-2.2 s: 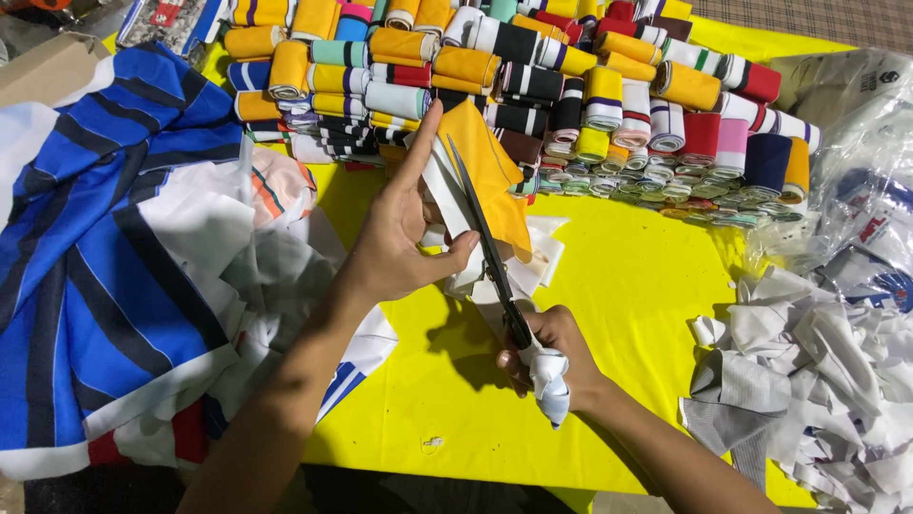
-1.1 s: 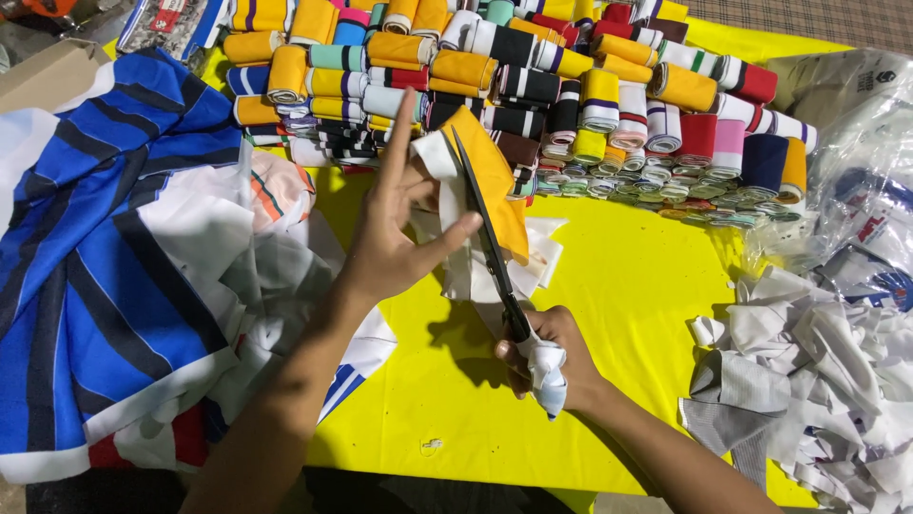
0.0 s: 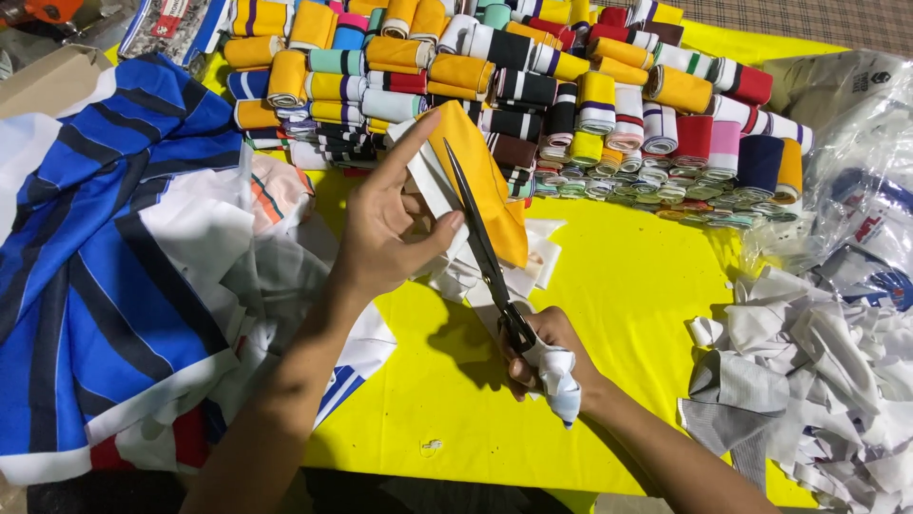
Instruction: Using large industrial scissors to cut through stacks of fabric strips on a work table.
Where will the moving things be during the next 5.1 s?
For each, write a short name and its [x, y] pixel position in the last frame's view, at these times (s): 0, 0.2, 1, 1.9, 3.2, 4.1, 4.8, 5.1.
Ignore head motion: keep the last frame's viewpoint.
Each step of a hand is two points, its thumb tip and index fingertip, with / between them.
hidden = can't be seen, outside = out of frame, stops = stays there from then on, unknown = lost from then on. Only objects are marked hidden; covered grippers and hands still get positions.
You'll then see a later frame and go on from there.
left hand: [459, 219]/[433, 118] [461, 228]/[435, 122] [470, 239]/[435, 113] [470, 232]/[428, 113] [475, 238]/[430, 113] [474, 238]/[433, 111] [474, 239]/[426, 104] [478, 246]/[433, 110]
right hand: [503, 366]/[514, 376] [506, 372]/[515, 376] [502, 371]/[511, 373] [490, 358]/[518, 367] stops

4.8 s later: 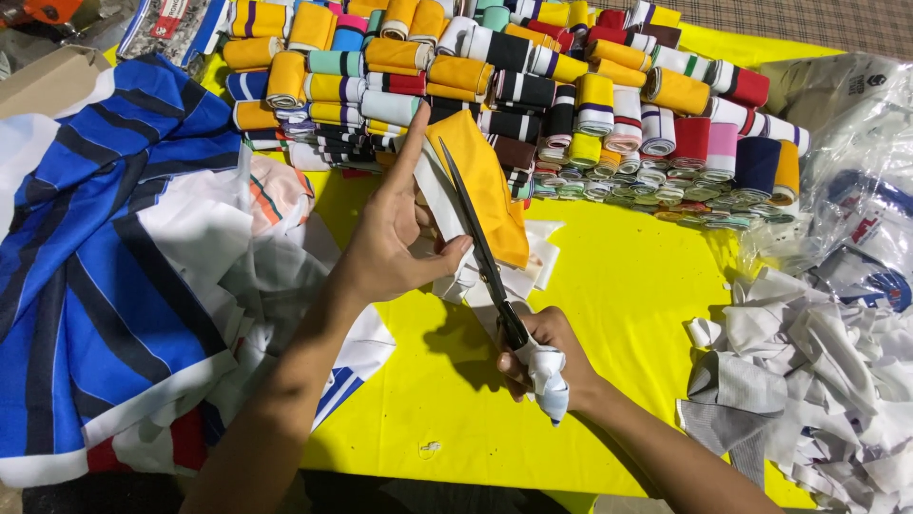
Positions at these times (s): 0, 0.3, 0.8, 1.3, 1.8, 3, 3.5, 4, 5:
left hand: [471, 242]/[423, 107] [475, 249]/[430, 113] [473, 243]/[430, 111] [437, 185]/[423, 121] [439, 205]/[427, 131] [466, 234]/[432, 118] [469, 236]/[432, 116] [464, 233]/[431, 120] [476, 249]/[438, 118]

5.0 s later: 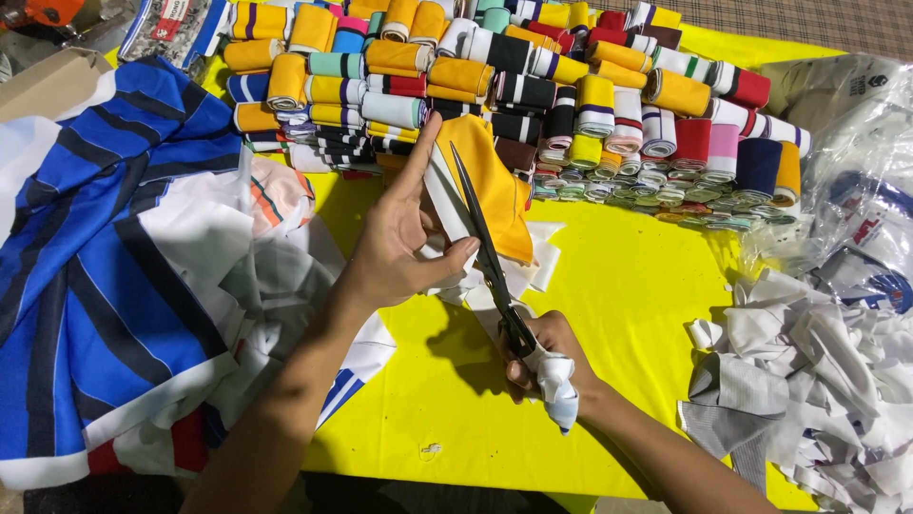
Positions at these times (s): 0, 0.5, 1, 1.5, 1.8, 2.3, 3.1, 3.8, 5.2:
large black scissors with cloth-wrapped handle: [499, 290] [498, 289] [499, 287] [501, 282] [500, 283] [503, 276] [502, 270] [498, 279] [503, 266]
left hand: [477, 251]/[438, 120] [474, 246]/[435, 112] [477, 253]/[435, 117] [479, 251]/[437, 111] [478, 247]/[436, 111] [451, 191]/[437, 127] [461, 189]/[442, 137] [440, 182]/[422, 127] [458, 183]/[448, 132]
right hand: [502, 366]/[512, 376] [492, 358]/[503, 368] [500, 365]/[511, 374] [497, 354]/[506, 367] [494, 350]/[505, 368] [497, 342]/[505, 367] [507, 313]/[514, 341] [505, 356]/[531, 363] [518, 328]/[505, 343]

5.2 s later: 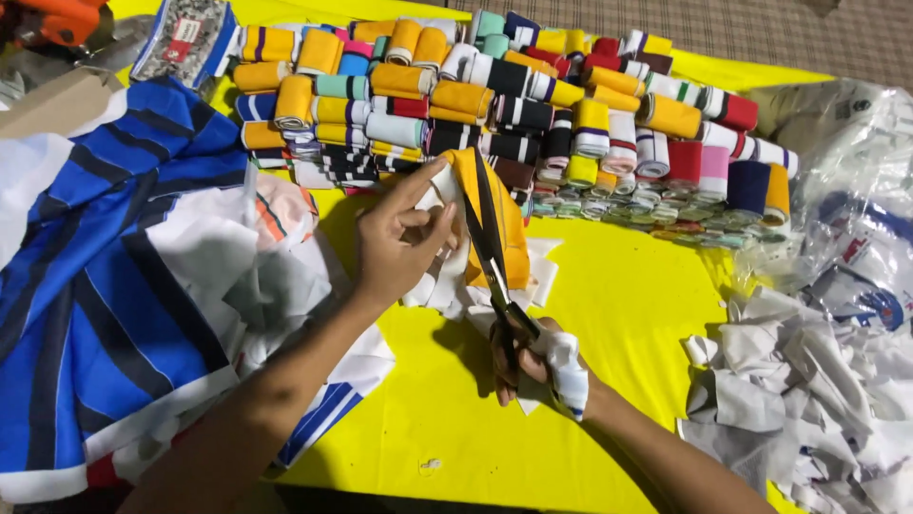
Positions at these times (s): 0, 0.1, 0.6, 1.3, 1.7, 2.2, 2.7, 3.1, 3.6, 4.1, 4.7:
left hand: [454, 210]/[445, 162] [441, 206]/[439, 167] [413, 184]/[421, 167] [453, 223]/[436, 162] [470, 243]/[434, 158] [477, 248]/[433, 157] [476, 248]/[432, 155] [474, 246]/[431, 154] [475, 247]/[431, 153] [482, 252]/[432, 147] [483, 249]/[434, 138]
right hand: [512, 353]/[500, 368] [515, 358]/[509, 381] [524, 377]/[509, 397] [529, 360]/[533, 382] [516, 361]/[524, 383] [495, 351]/[522, 364] [496, 359]/[512, 368] [496, 363]/[505, 368] [493, 354]/[506, 369] [512, 365]/[522, 376] [505, 354]/[518, 372]

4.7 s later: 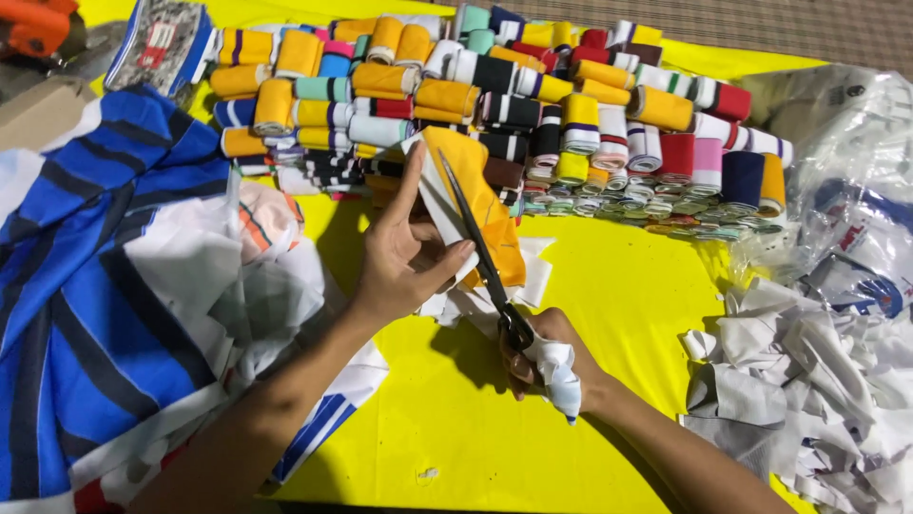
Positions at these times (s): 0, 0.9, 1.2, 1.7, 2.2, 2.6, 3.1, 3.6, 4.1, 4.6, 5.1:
right hand: [499, 357]/[513, 374] [498, 361]/[508, 366] [496, 366]/[501, 365] [501, 354]/[511, 366] [499, 344]/[508, 358] [495, 346]/[503, 366] [496, 334]/[508, 360] [499, 352]/[506, 367] [509, 348]/[516, 368] [506, 347]/[511, 367] [496, 346]/[507, 368]

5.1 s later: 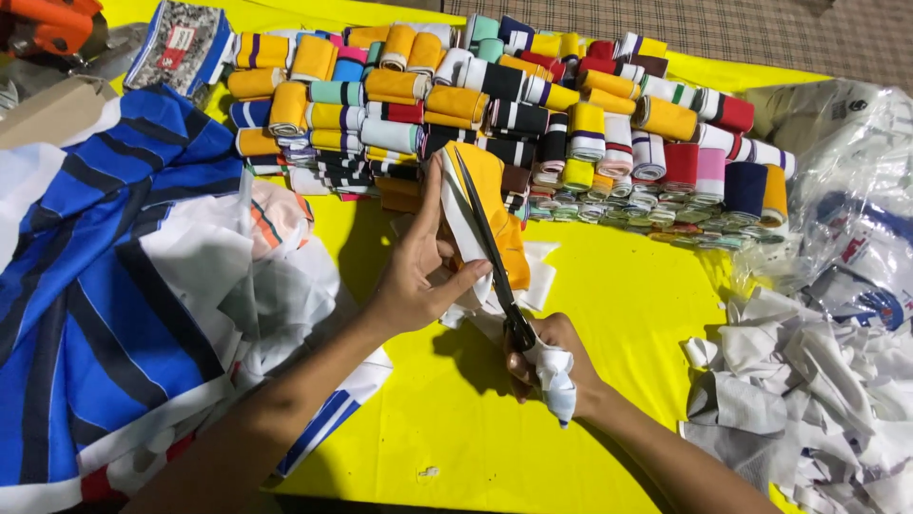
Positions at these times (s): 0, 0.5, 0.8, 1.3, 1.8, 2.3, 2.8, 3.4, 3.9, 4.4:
left hand: [483, 267]/[433, 161] [485, 265]/[432, 159] [488, 266]/[430, 159] [451, 224]/[439, 163] [444, 212]/[423, 152] [446, 214]/[423, 155] [468, 240]/[421, 150] [476, 248]/[422, 150] stops
right hand: [498, 354]/[508, 376] [494, 353]/[519, 367] [493, 352]/[525, 365] [491, 353]/[528, 367] [492, 362]/[522, 378] [494, 365]/[513, 374] [506, 369]/[533, 377] [506, 355]/[533, 376] [506, 356]/[530, 370] [500, 365]/[520, 373]

